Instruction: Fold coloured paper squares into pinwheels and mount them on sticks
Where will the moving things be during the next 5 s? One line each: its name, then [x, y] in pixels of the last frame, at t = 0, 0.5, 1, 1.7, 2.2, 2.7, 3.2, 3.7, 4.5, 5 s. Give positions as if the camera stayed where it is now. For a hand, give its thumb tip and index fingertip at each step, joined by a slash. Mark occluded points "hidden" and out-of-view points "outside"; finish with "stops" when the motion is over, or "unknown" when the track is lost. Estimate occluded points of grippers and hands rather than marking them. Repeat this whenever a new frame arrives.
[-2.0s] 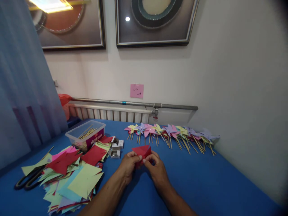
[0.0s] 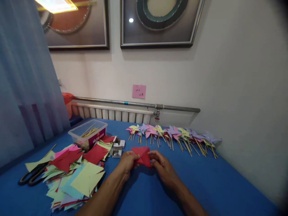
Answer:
red paper pinwheel: [143, 156] [143, 158] [145, 159] [145, 159] [147, 160] [147, 161] [147, 160] [147, 160] [146, 163] [147, 166]
left hand: [141, 155]/[137, 157] [143, 157]/[139, 159] [146, 158]/[139, 160] [149, 158]/[141, 160] [148, 158]/[144, 160] [147, 159]/[144, 161] [146, 158]/[144, 160] [146, 158]/[142, 161] [146, 161]/[142, 162] [150, 163]/[143, 165]
right hand: [151, 159]/[147, 156] [149, 161]/[149, 162] [146, 158]/[147, 161] [146, 159]/[149, 160] [149, 158]/[151, 158] [146, 159]/[148, 158] [146, 159]/[147, 154] [153, 152]/[153, 155] [149, 156]/[149, 158] [147, 161]/[150, 162]

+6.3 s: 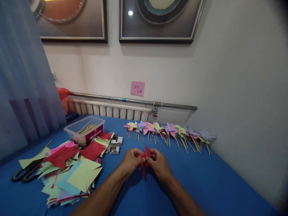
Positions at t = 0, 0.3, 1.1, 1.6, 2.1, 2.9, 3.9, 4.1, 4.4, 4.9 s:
left hand: [148, 159]/[143, 157] [147, 160]/[142, 157] [142, 162]/[143, 159] [111, 145]/[112, 148] [111, 150]/[112, 153] [110, 148]/[112, 149] [123, 156]/[126, 159] [125, 158]/[128, 159] stops
right hand: [145, 158]/[145, 154] [144, 160]/[145, 155] [142, 162]/[142, 160] [145, 156]/[145, 155] stops

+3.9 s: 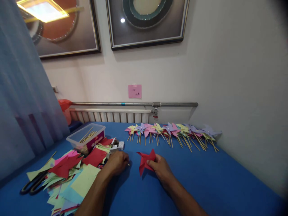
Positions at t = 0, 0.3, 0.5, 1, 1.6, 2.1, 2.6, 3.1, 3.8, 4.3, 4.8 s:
small metal thumbtack: [129, 164] hidden hidden hidden [134, 159] [144, 160] [144, 160] [144, 160] [144, 160] [144, 158] hidden
left hand: [124, 161]/[128, 164] [127, 163]/[130, 164] [126, 163]/[129, 165] [127, 163]/[130, 164] [131, 158]/[133, 161] [143, 158]/[144, 160] [142, 158]/[144, 160] [142, 157]/[142, 161] [140, 158]/[142, 161] [142, 154]/[140, 156] [144, 161]/[141, 158]

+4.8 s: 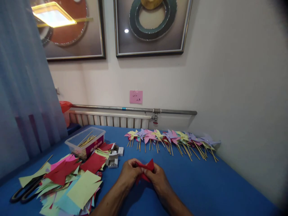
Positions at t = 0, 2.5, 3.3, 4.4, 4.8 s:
red paper pinwheel: [145, 170] [144, 173] [147, 176] [150, 172] [150, 173]
wooden stick: hidden [131, 150] [132, 166] [139, 175] [139, 176]
left hand: [145, 169]/[141, 166] [128, 159]/[129, 161] [136, 168]/[133, 168] [138, 176]/[140, 183] [138, 176]/[140, 183]
right hand: [141, 168]/[143, 168] [142, 171]/[144, 172] [145, 172]/[146, 170] [149, 169]/[149, 168] [148, 169]/[149, 168]

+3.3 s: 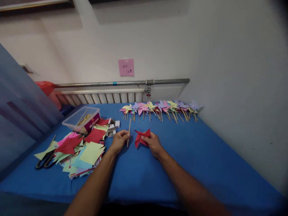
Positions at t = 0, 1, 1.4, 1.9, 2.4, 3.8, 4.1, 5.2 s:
wooden stick: [129, 133] [136, 138] [136, 138] [135, 139] [124, 126] [136, 137] stops
left hand: [132, 134]/[130, 134] [135, 139]/[136, 143] [135, 139]/[136, 143] [135, 139]/[136, 143] [125, 130]/[126, 133] [134, 138]/[137, 141] stops

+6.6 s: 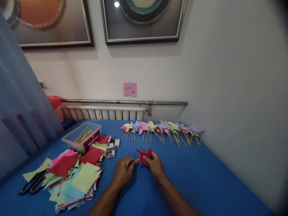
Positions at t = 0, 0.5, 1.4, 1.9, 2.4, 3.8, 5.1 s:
red paper pinwheel: [144, 157] [143, 157] [130, 144] [131, 142] [130, 141] hidden [192, 128]
wooden stick: [136, 160] [135, 161] [131, 162] [132, 159] [132, 158] hidden [192, 138]
left hand: [132, 161]/[135, 165] [132, 162]/[134, 166] [134, 154]/[130, 159] [134, 153]/[131, 157] [134, 151]/[131, 156] [137, 159]/[135, 164] [129, 156]/[132, 160]
right hand: [142, 154]/[143, 153] [141, 155]/[143, 154] [133, 170]/[133, 174] [134, 170]/[134, 173] [136, 170]/[134, 172] unknown

